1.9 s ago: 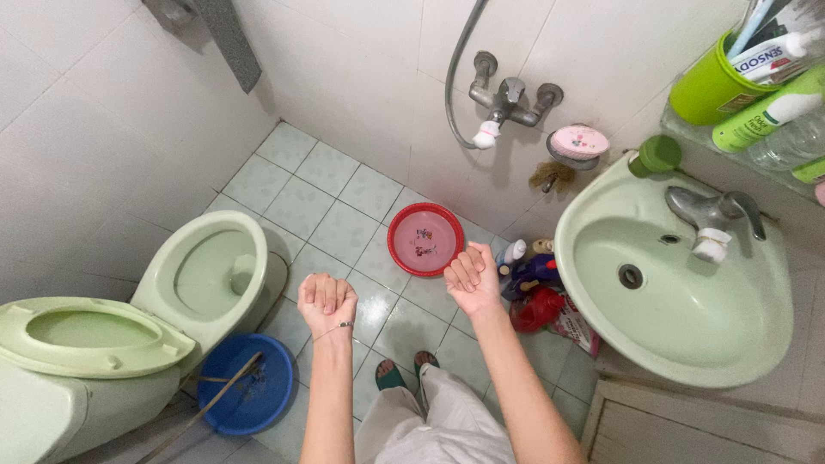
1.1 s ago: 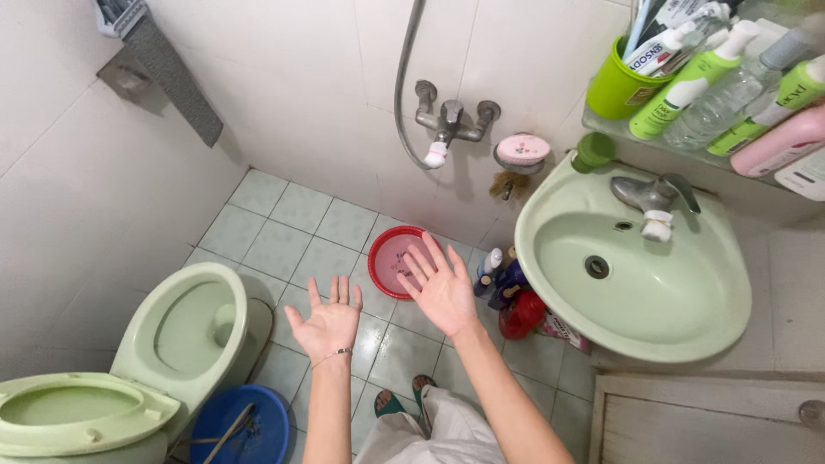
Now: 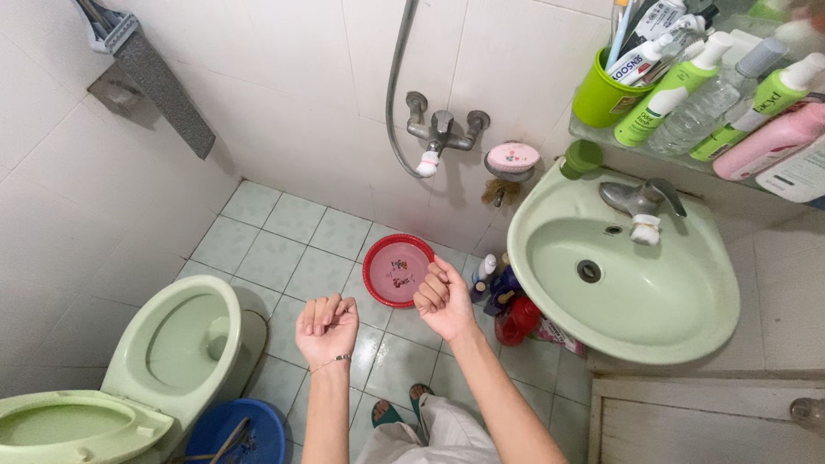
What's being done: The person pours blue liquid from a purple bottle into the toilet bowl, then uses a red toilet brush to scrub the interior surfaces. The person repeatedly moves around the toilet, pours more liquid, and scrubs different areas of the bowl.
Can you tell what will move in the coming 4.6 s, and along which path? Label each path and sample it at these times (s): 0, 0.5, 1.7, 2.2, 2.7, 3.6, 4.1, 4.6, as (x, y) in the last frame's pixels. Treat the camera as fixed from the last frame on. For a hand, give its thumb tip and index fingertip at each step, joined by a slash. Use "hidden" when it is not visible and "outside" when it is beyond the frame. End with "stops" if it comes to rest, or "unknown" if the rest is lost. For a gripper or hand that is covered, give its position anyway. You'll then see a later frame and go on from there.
large purple cleaner bottle: (503, 282) (503, 282) (503, 282) (503, 282) (503, 282) (508, 205) (479, 208) (388, 205)
red bottle cap: (524, 278) (524, 278) (524, 278) (524, 278) (524, 278) (517, 205) (492, 204) (394, 191)
left hand: (310, 308)/(309, 331) (288, 328)/(287, 349) (353, 272)/(360, 273) (464, 252)/(476, 256) (459, 220)/(472, 225) (453, 234)/(461, 237) (474, 251)/(446, 218) (410, 241)/(372, 227)
right hand: (440, 259)/(447, 280) (413, 270)/(419, 289) (427, 274)/(423, 279) (508, 277)/(508, 280) (531, 235)/(557, 222) (512, 229)/(528, 214) (480, 233)/(501, 210) (381, 225)/(409, 188)

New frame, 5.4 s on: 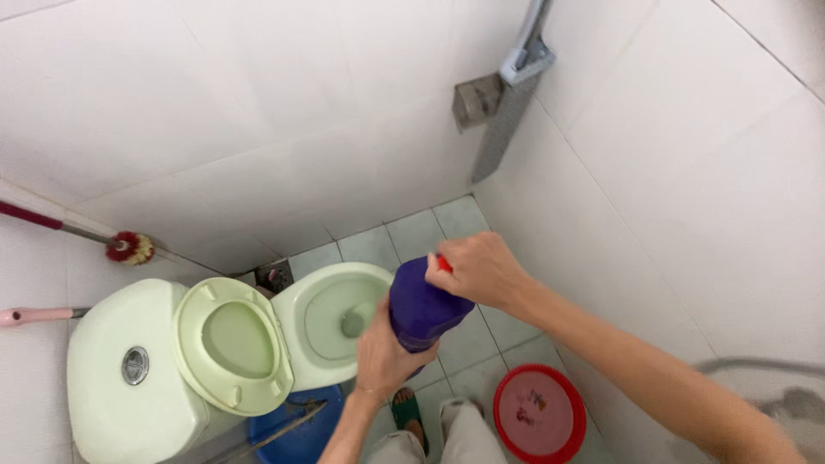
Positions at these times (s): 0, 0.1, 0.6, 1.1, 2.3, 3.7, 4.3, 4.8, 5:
large purple cleaner bottle: (423, 309) (417, 305) (414, 271) (387, 294) (322, 248) (386, 350) (374, 331) (386, 352) (383, 356)
red bottle cap: (443, 264) (434, 259) (418, 216) (371, 240) (273, 209) (331, 237) stops
left hand: (435, 344)/(391, 291) (431, 339)/(385, 284) (439, 288)/(376, 258) (414, 302)/(346, 277) (342, 229)/(277, 257) (370, 331)/(362, 362) (369, 309)/(355, 324) (377, 330)/(372, 350) (365, 337)/(361, 366)
right hand: (428, 261)/(457, 270) (417, 261)/(443, 254) (406, 218)/(424, 210) (358, 232)/(370, 225) (274, 198)/(260, 185) (337, 242)/(330, 237) stops

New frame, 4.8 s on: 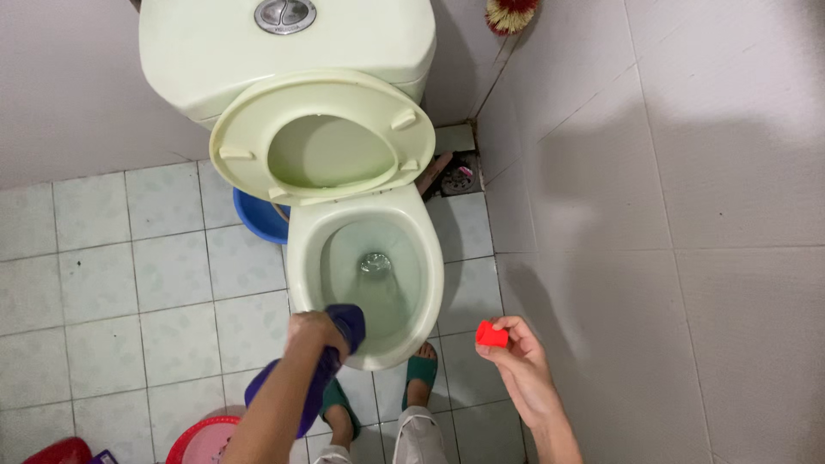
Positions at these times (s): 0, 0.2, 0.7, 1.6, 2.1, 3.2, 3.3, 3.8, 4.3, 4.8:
large purple cleaner bottle: (309, 370) (309, 357) (336, 391) (367, 386) (332, 348) outside outside outside outside outside
red bottle cap: (491, 335) (484, 339) (475, 341) (467, 356) (445, 383) (436, 448) outside (49, 442) (136, 25) (184, 114)
left hand: (338, 363)/(317, 344) (331, 340)/(300, 323) (340, 354)/(331, 375) (379, 378)/(353, 343) (319, 323)/(320, 322) outside/(273, 440) outside outside outside outside
right hand: (485, 347)/(493, 330) (478, 350)/(488, 332) (469, 353)/(478, 333) (464, 366)/(473, 345) (444, 392)/(452, 370) (441, 406)/(427, 415) (420, 419)/(410, 424) (135, 387)/(161, 368) (191, 32)/(187, 4) (77, 452)/(67, 351)

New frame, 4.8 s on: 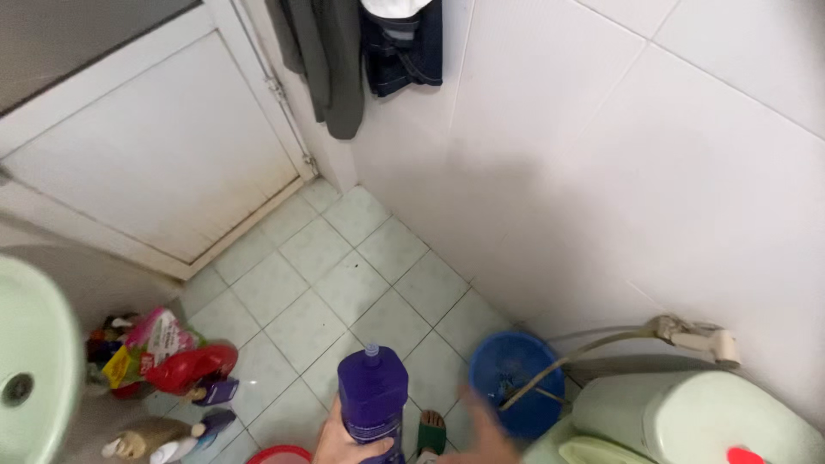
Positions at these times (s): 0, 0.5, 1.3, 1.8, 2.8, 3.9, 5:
large purple cleaner bottle: (374, 406) (395, 338) (406, 312) (343, 273) (311, 275) (285, 269) (224, 334)
left hand: (391, 433)/(364, 366) (401, 332)/(370, 313) (313, 332)/(295, 324) (275, 353)/(257, 349) (289, 371)/(272, 372) (293, 353)/(272, 364) (241, 381)/(229, 386)
right hand: (447, 447)/(469, 381) (389, 346)/(389, 348) (407, 295)/(403, 312) (330, 263)/(345, 277) (301, 285)/(319, 256) (270, 277)/(291, 269) (213, 344)/(234, 316)

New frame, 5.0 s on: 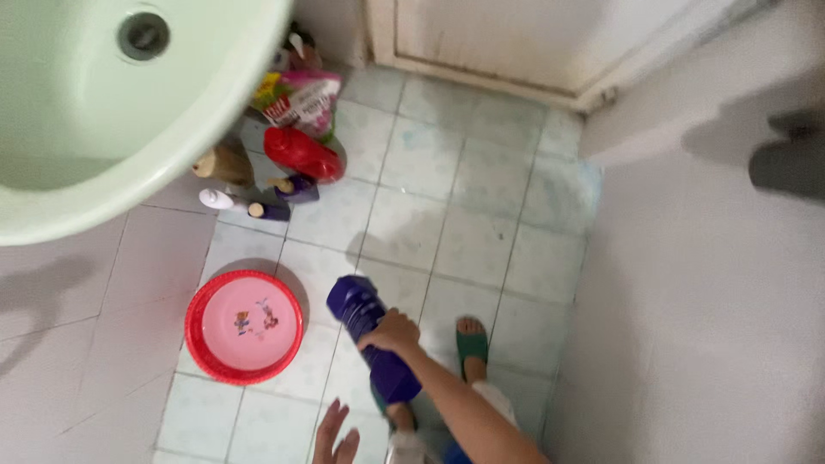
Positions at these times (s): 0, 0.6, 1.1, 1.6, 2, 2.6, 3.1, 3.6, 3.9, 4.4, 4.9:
large purple cleaner bottle: (374, 339) (486, 368) (525, 382) (398, 388) (269, 401) (148, 459) outside outside outside outside outside
left hand: (353, 429)/(334, 403) (345, 411)/(333, 379) (432, 406)/(417, 382) (391, 411)/(374, 387) (310, 446)/(297, 429) outside outside outside outside outside outside
right hand: (361, 348)/(393, 320) (471, 365)/(507, 357) (512, 394)/(530, 382) (389, 416)/(408, 373) (255, 430)/(280, 389) outside/(149, 455) outside outside outside outside outside

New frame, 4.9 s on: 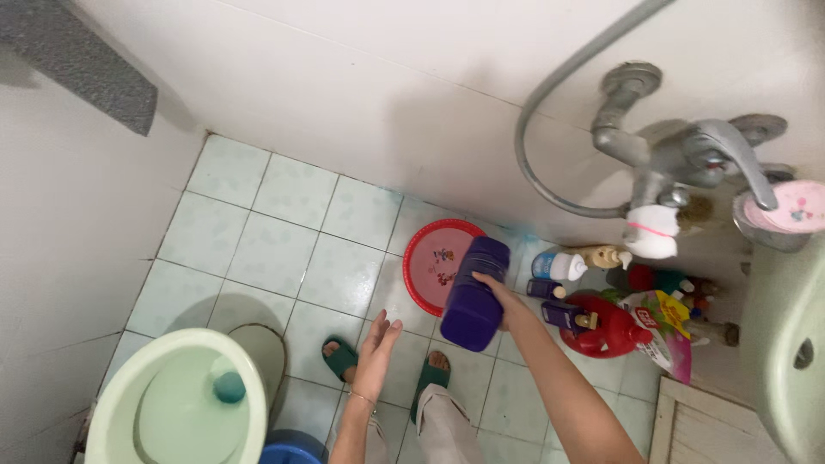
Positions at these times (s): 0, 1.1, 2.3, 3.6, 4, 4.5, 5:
large purple cleaner bottle: (474, 294) (225, 268) (208, 354) (215, 366) (214, 324) (237, 334) (287, 348)
left hand: (395, 324)/(382, 311) (159, 337)/(167, 331) (140, 421)/(158, 418) (180, 459)/(196, 454) (169, 432)/(182, 424) (171, 446)/(179, 437) (133, 457)/(149, 439)
right hand: (475, 274)/(468, 284) (198, 260)/(227, 262) (183, 369)/(217, 347) (212, 384)/(226, 349) (202, 346)/(229, 315) (225, 354)/(248, 323) (267, 362)/(295, 332)

